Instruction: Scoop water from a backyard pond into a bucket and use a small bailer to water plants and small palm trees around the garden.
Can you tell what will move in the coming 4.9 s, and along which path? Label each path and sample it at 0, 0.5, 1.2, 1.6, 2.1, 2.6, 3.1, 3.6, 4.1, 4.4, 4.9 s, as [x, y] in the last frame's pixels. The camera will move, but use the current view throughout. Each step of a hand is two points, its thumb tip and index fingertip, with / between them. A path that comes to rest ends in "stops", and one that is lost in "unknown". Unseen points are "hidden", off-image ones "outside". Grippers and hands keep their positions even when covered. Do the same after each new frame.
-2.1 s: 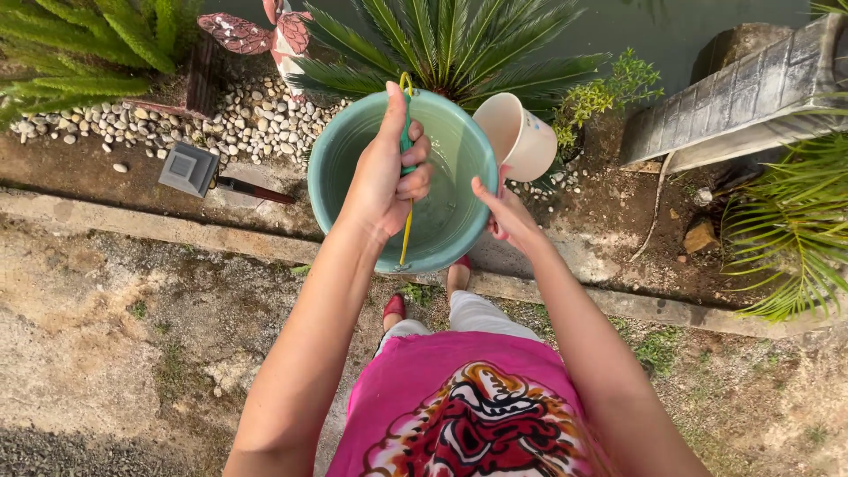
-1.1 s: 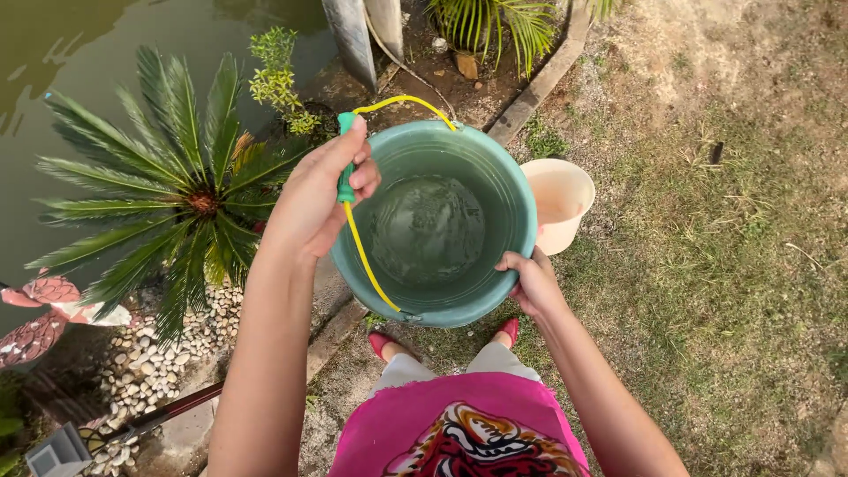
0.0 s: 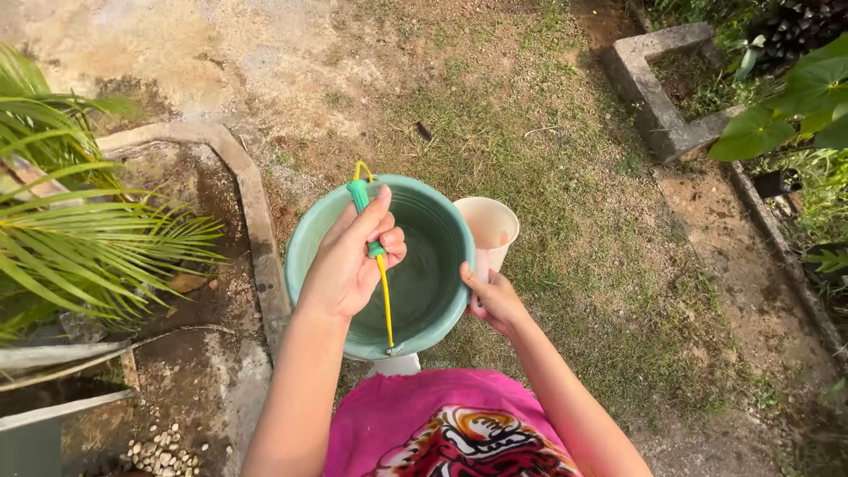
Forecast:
green bucket with yellow handle: [384, 268] [371, 76] [518, 51] [610, 2] outside outside outside outside outside outside outside
white bailer with pink handle: [486, 233] [498, 69] [553, 74] [649, 72] [621, 29] outside outside outside outside [842, 1] outside
left hand: [380, 191]/[376, 205] [386, 11]/[379, 30] outside/[515, 5] outside outside outside outside outside outside outside outside
right hand: [467, 264]/[461, 278] [472, 143]/[474, 148] [527, 137]/[543, 137] [602, 116]/[618, 116] [618, 45]/[619, 44] outside/[654, 6] outside outside outside outside/[807, 7] outside

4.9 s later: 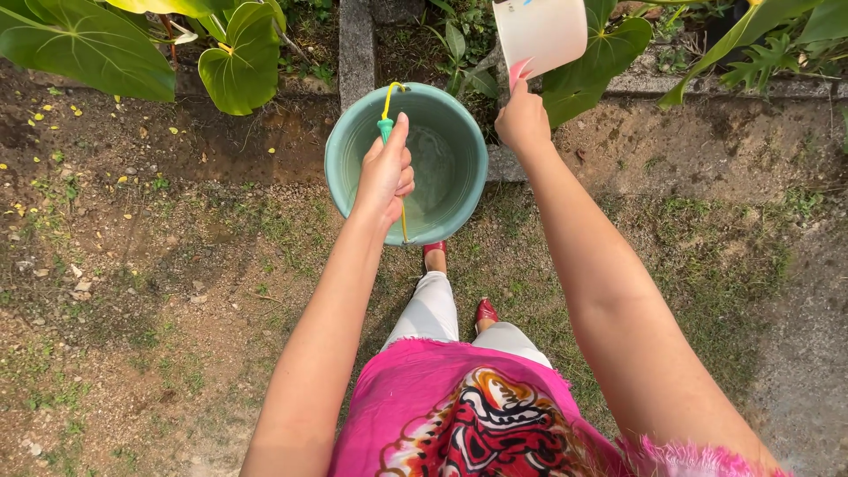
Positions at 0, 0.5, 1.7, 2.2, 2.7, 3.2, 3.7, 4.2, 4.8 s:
green bucket with yellow handle: [405, 164] [413, 203] [717, 359] [839, 327] outside outside outside outside [528, 182]
white bailer with pink handle: [541, 32] [548, 163] outside outside [824, 392] outside outside outside [636, 143]
left hand: [401, 117]/[400, 141] [422, 171]/[412, 194] [639, 396]/[648, 353] [786, 341]/outside outside outside outside outside [485, 205]/[462, 176]
right hand: [508, 110]/[521, 89] [490, 203]/[507, 218] [720, 399]/[724, 377] outside/[796, 349] [760, 397]/[734, 386] outside outside outside [647, 191]/[640, 186]

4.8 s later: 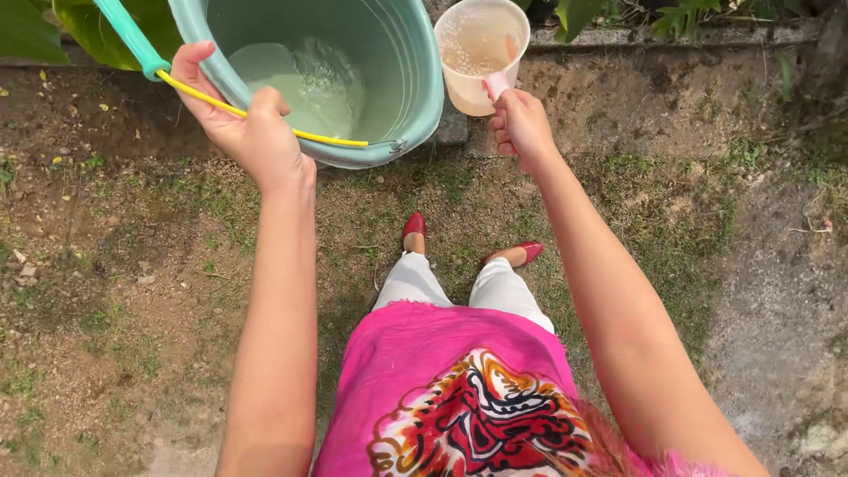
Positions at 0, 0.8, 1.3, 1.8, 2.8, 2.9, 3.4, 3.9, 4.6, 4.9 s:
green bucket with yellow handle: [313, 69] [242, 118] [270, 93] [277, 89] [557, 19] [658, 20] outside outside outside outside
white bailer with pink handle: [481, 53] [432, 60] [440, 35] [437, 18] [568, 116] [609, 123] [826, 180] outside outside outside
left hand: [276, 98]/[214, 51] [229, 160]/[169, 137] [254, 122]/[196, 95] [261, 128]/[208, 100] [536, 101]/[576, 53] [610, 117]/[679, 76] outside outside outside outside
right hand: [499, 105]/[496, 102] [434, 76]/[438, 83] [434, 53]/[450, 75] [424, 45]/[436, 39] [586, 169]/[569, 163] [620, 178]/[600, 173] [810, 232]/[778, 222] outside outside outside

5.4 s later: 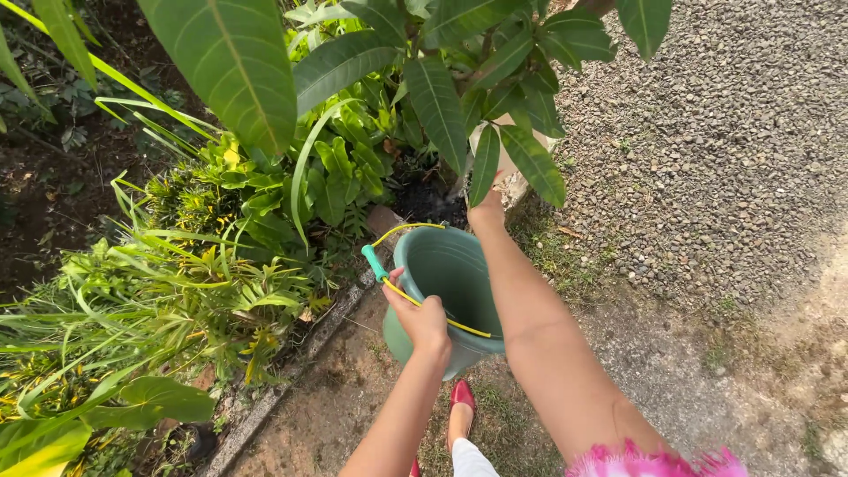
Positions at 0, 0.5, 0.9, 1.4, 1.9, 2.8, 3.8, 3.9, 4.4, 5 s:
green bucket with yellow handle: [448, 298] [468, 278] [466, 324] outside outside outside hidden hidden hidden hidden
white bailer with pink handle: [514, 148] [524, 205] [588, 306] outside hidden hidden hidden hidden hidden hidden
left hand: [435, 298]/[401, 267] [455, 276]/[422, 242] [476, 332]/[477, 306] outside outside unknown
right hand: [473, 192]/[478, 190] [507, 227]/[509, 227] [558, 347]/[550, 343] outside outside unknown

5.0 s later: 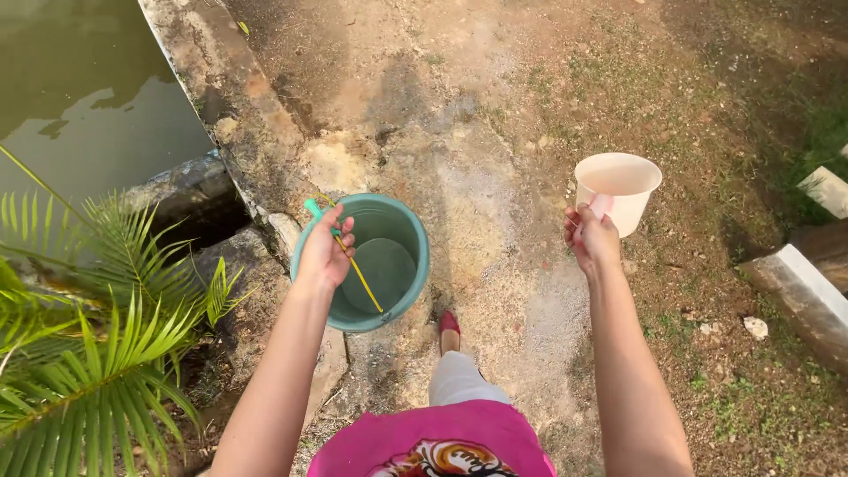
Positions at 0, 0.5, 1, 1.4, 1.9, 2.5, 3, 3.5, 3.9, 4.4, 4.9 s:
green bucket with yellow handle: [360, 262] [367, 125] [336, 51] outside outside outside outside [164, 28] [150, 79] [157, 99] [166, 103]
white bailer with pink handle: [616, 191] [385, 24] outside outside outside outside outside [122, 60] [138, 109] [164, 130] [120, 116]
left hand: [338, 208]/[334, 225] [334, 77]/[337, 85] [297, 17]/[304, 27] outside outside outside outside [168, 28]/[173, 25] [162, 80]/[164, 82] [165, 102]/[164, 105] [166, 108]/[162, 116]
right hand: [582, 207]/[579, 207] [420, 62]/[408, 69] outside outside outside outside outside [133, 50]/[139, 51] [155, 101]/[150, 103] [171, 125]/[177, 125] [141, 105]/[140, 104]

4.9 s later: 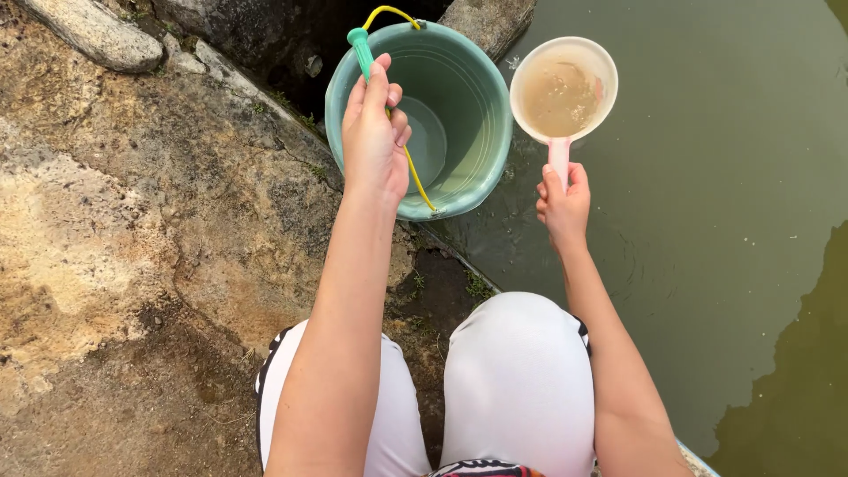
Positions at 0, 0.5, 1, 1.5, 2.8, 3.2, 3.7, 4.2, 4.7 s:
green bucket with yellow handle: [419, 122] [401, 110] [383, 103] [377, 102] [419, 110] [395, 113] [389, 118] [400, 121] [428, 145]
white bailer with pink handle: [563, 90] [531, 50] [477, 11] [456, 27] [539, 155] [522, 94] [503, 78] [569, 103] [550, 225]
left hand: [373, 67]/[390, 56] [352, 59]/[364, 43] [371, 49]/[396, 44] [399, 50]/[423, 38] [370, 52]/[387, 80] [382, 55]/[402, 71] [377, 62]/[401, 73] [383, 69]/[403, 75] [365, 65]/[375, 86]
right hand: [547, 166]/[553, 174] [522, 139]/[535, 139] [478, 107]/[494, 99] [468, 101]/[480, 95] [529, 176]/[528, 180] [517, 128]/[529, 131] [504, 129]/[521, 125] [568, 125]/[563, 135] [539, 235]/[539, 244]

